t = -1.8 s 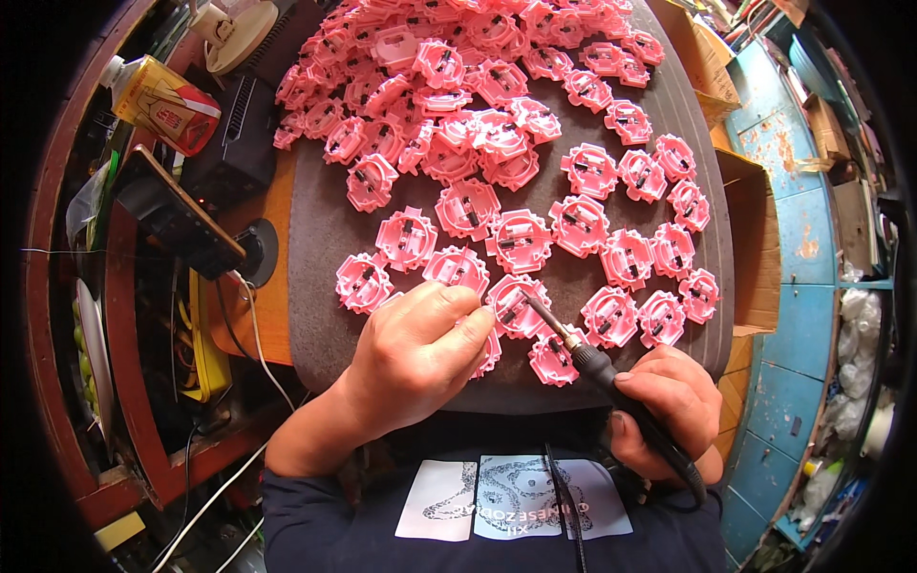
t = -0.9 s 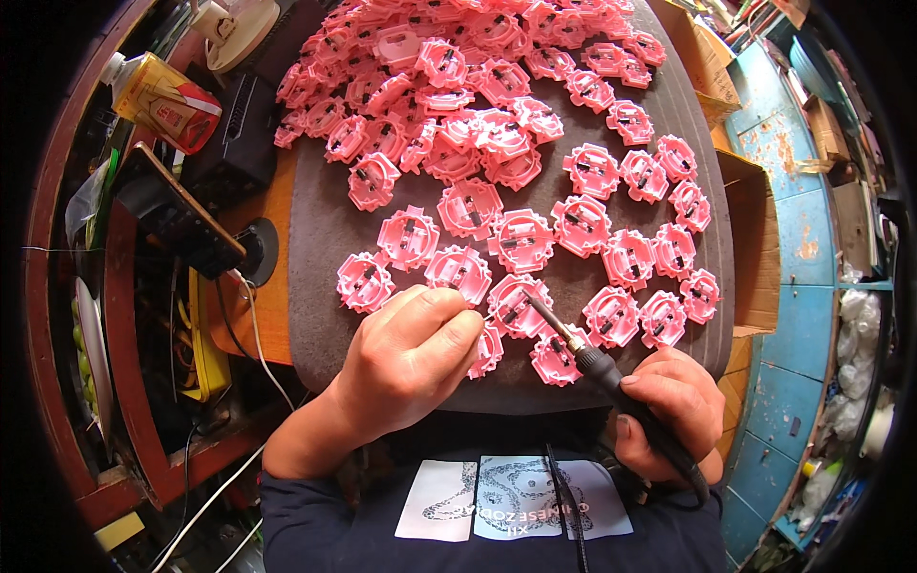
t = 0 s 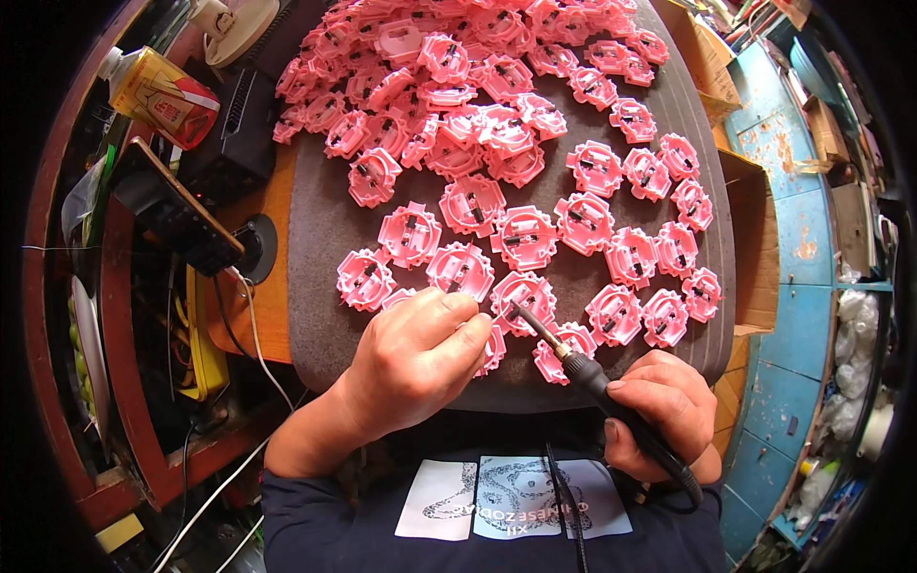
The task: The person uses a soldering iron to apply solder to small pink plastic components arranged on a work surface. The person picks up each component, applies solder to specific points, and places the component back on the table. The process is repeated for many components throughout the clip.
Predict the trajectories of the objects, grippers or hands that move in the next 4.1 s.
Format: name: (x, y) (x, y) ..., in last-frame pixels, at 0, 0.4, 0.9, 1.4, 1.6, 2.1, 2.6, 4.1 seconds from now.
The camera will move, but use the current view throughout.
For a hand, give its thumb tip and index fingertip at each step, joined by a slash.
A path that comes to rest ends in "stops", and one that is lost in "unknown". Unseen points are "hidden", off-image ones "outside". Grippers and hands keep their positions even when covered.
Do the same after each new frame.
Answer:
black soldering iron: (596, 384) (595, 383) (598, 385) (598, 389) (607, 395) (574, 415) (569, 413) (579, 427)
thin solder wire: (496, 317) (497, 314) (486, 311) (472, 324) (459, 347) (462, 348) (469, 343) (473, 357)
left hand: (473, 338)/(486, 323) (477, 336)/(487, 321) (468, 331)/(477, 316) (457, 345)/(462, 331) (443, 364)/(449, 349) (439, 375)/(451, 359) (445, 371)/(456, 354) (449, 378)/(462, 363)
right hand: (598, 417)/(611, 382) (596, 418)/(608, 385) (599, 420)/(612, 388) (602, 421)/(615, 388) (609, 433)/(625, 399) (576, 448)/(585, 415) (573, 446)/(580, 413) (585, 457)/(589, 427)

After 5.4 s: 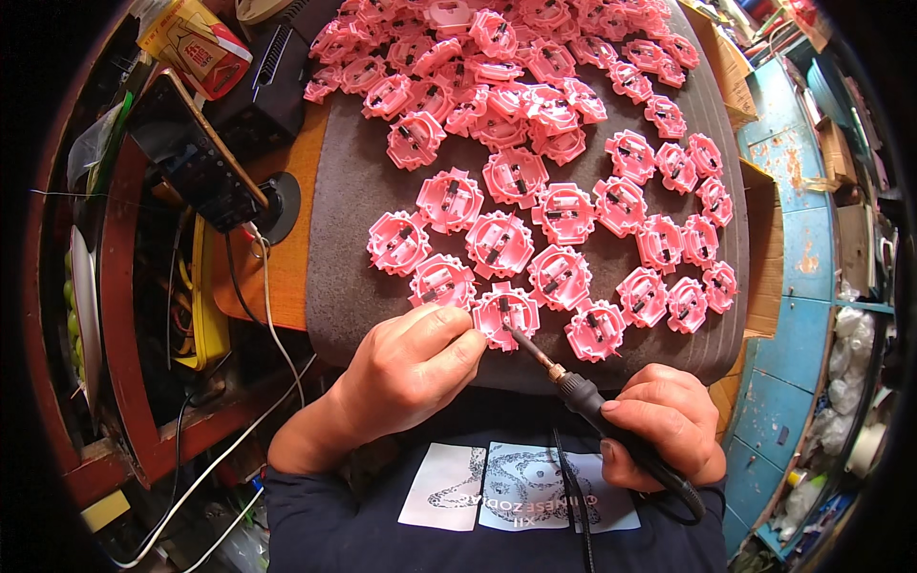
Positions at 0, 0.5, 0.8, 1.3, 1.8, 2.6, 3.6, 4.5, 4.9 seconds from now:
black soldering iron: (592, 404) (591, 404) (592, 404) (602, 402) (592, 392) (543, 357) (548, 357) (543, 367) (549, 369)
thin solder wire: (487, 332) (488, 332) (489, 331) (485, 324) (366, 313) (425, 299) (428, 298) (437, 306) (439, 303)
left hand: (467, 353)/(482, 337) (467, 353)/(484, 337) (467, 352)/(484, 336) (465, 345)/(481, 328) (358, 315)/(340, 312) (411, 312)/(411, 299) (413, 313)/(412, 300) (425, 321)/(422, 308) (427, 317)/(422, 304)
right hand: (598, 432)/(604, 404) (598, 432)/(604, 404) (598, 433)/(604, 403) (605, 433)/(615, 399) (596, 427)/(606, 388) (549, 396)/(556, 355) (553, 395)/(560, 352) (552, 404)/(555, 365) (555, 405)/(558, 365)

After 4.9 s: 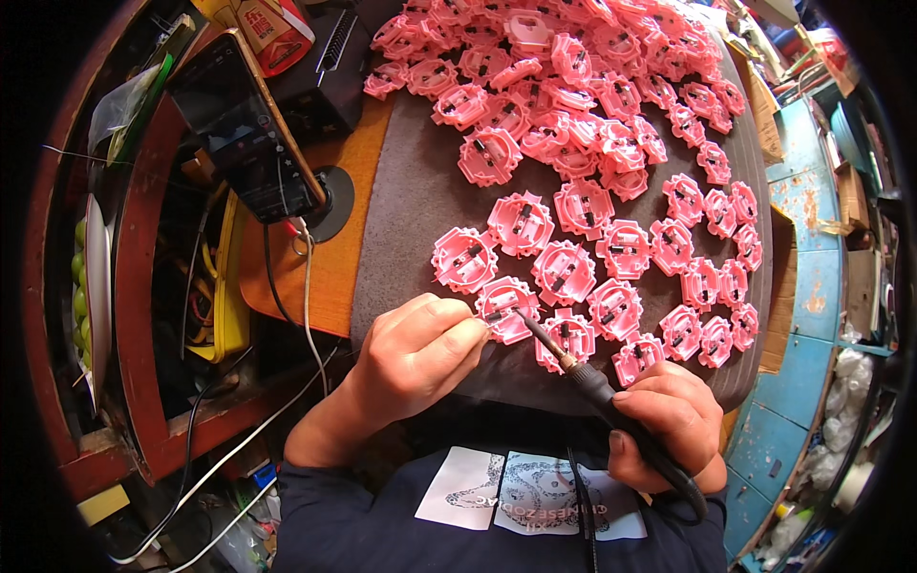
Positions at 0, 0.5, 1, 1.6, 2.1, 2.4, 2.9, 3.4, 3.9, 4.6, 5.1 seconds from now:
black soldering iron: (603, 395) (588, 389) (582, 388) (583, 387) (589, 385) (586, 370) (568, 349) (567, 349) (571, 344) (546, 346) (542, 346)
thin solder wire: (494, 322) (479, 318) (478, 316) (481, 313) (478, 314) (437, 287) (462, 280) (464, 276) (457, 281) (448, 276) (451, 274)
left hand: (478, 335)/(481, 323) (460, 331)/(465, 323) (462, 332)/(465, 319) (466, 329)/(469, 316) (459, 325)/(464, 314) (430, 303)/(424, 288) (447, 303)/(451, 284) (449, 298)/(456, 279) (447, 295)/(448, 278) (432, 298)/(434, 281) (438, 294)/(438, 275)
right hand: (603, 428)/(616, 393) (589, 423)/(600, 387) (585, 422)/(597, 387) (588, 422)/(599, 386) (590, 420)/(603, 385) (580, 413)/(603, 373) (568, 395)/(585, 354) (567, 393)/(583, 351) (571, 390)/(589, 348) (546, 389)/(559, 345) (545, 388)/(555, 344)

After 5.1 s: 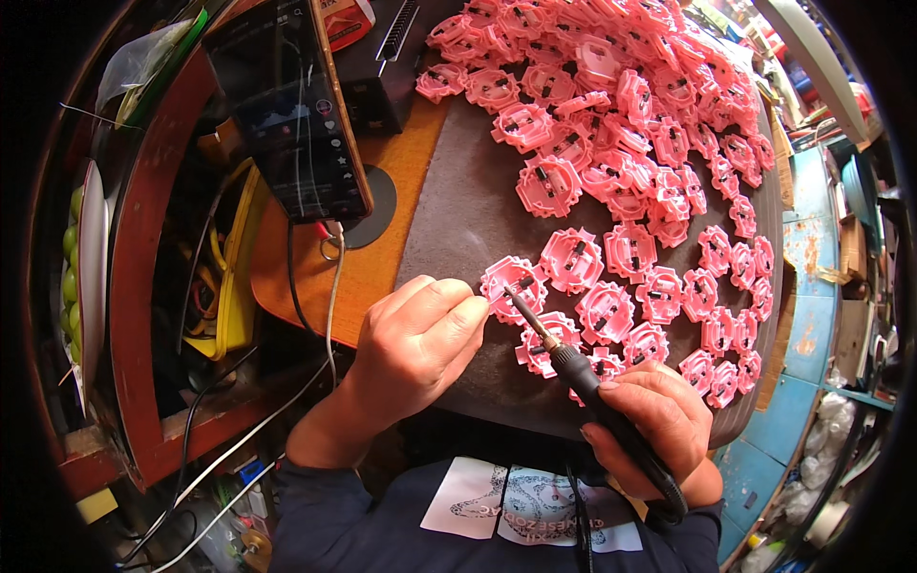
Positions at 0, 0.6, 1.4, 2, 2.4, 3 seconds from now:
black soldering iron: (585, 384) (604, 386) (596, 394) (608, 394) (627, 394) (678, 350)
thin solder wire: (493, 299) (487, 315) (499, 319) (483, 319) (471, 317) (543, 259)
left hand: (474, 318)/(482, 301) (469, 327)/(473, 318) (481, 335)/(490, 324) (469, 333)/(469, 316) (454, 328)/(455, 315) (517, 288)/(530, 266)
right hand: (579, 422)/(603, 386) (597, 427)/(622, 391) (597, 431)/(615, 397) (609, 434)/(630, 398) (623, 440)/(654, 400) (675, 406)/(703, 359)

